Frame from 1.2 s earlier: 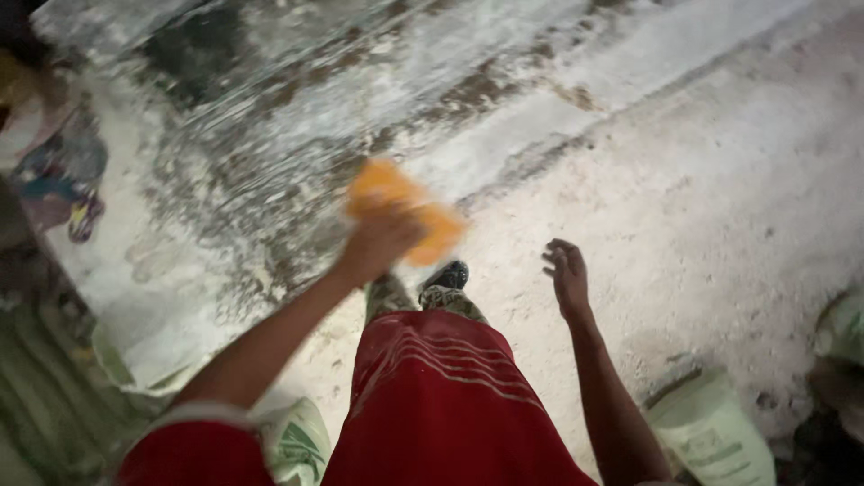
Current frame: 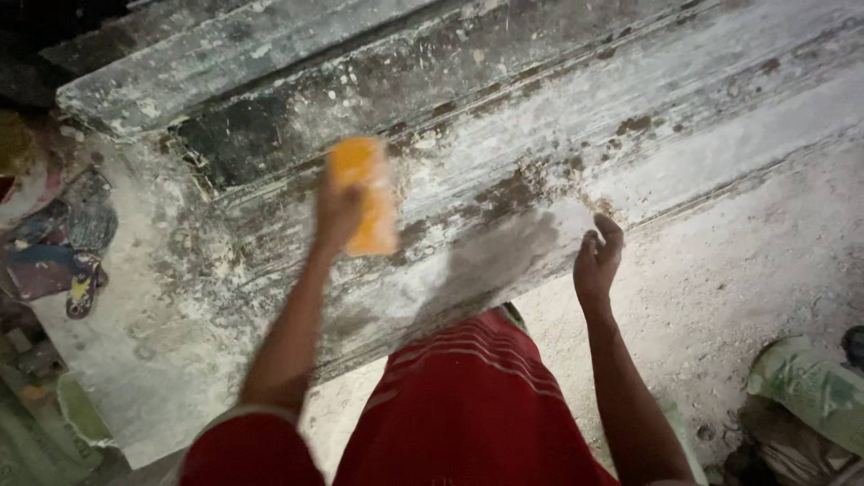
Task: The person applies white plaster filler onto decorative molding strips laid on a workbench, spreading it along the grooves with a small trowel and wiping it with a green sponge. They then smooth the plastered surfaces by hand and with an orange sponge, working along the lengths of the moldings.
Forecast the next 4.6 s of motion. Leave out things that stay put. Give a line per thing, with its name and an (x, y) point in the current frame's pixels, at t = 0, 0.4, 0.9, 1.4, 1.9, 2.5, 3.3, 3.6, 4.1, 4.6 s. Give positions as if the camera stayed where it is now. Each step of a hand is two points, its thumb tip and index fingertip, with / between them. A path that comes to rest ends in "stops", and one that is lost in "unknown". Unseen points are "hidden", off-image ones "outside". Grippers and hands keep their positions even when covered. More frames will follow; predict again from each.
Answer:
orange plastic scraper: (362, 196) (477, 158) (623, 133) (516, 133) (551, 143) (680, 144) (667, 219) (625, 230) (723, 188) (720, 187)
left hand: (364, 180)/(349, 145) (473, 143)/(460, 99) (624, 111)/(606, 90) (520, 111)/(495, 78) (552, 129)/(525, 99) (666, 165)/(674, 139) (677, 234)/(679, 233) (626, 243)/(637, 237) (719, 209)/(724, 202) (721, 202)/(728, 194)
right hand: (592, 228)/(601, 209) (626, 204)/(630, 188) (684, 184)/(688, 167) (721, 117)/(752, 80) (717, 118)/(730, 89) (757, 175)/(771, 153) (769, 280)/(755, 269) (769, 276)/(748, 265) (801, 203)/(773, 195) (788, 203)/(764, 198)

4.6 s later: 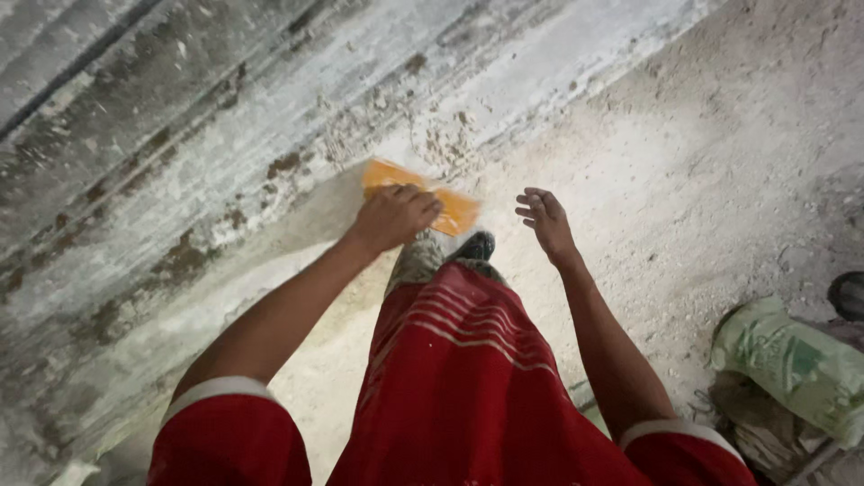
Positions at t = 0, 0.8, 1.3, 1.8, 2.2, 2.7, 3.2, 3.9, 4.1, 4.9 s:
orange plastic scraper: (421, 197) (321, 202) (473, 106) (324, 84) (417, 69) (525, 10) (389, 174) (571, 73) (663, 2) (396, 46)
left hand: (427, 212)/(435, 201) (321, 229)/(341, 216) (473, 129)/(481, 129) (336, 116)/(348, 91) (412, 100)/(429, 87) (531, 50)/(548, 26) (399, 195)/(421, 176) (585, 87)/(598, 73) (686, 10)/(690, 4) (393, 75)/(414, 55)
right hand: (533, 190)/(525, 185) (537, 131)/(550, 120) (527, 132)/(563, 117) (523, 125)/(533, 120) (537, 124)/(576, 111) (603, 90)/(568, 104) (670, 25)/(627, 45) (682, 92)/(674, 90) (687, 92)/(686, 85) (648, 16)/outside

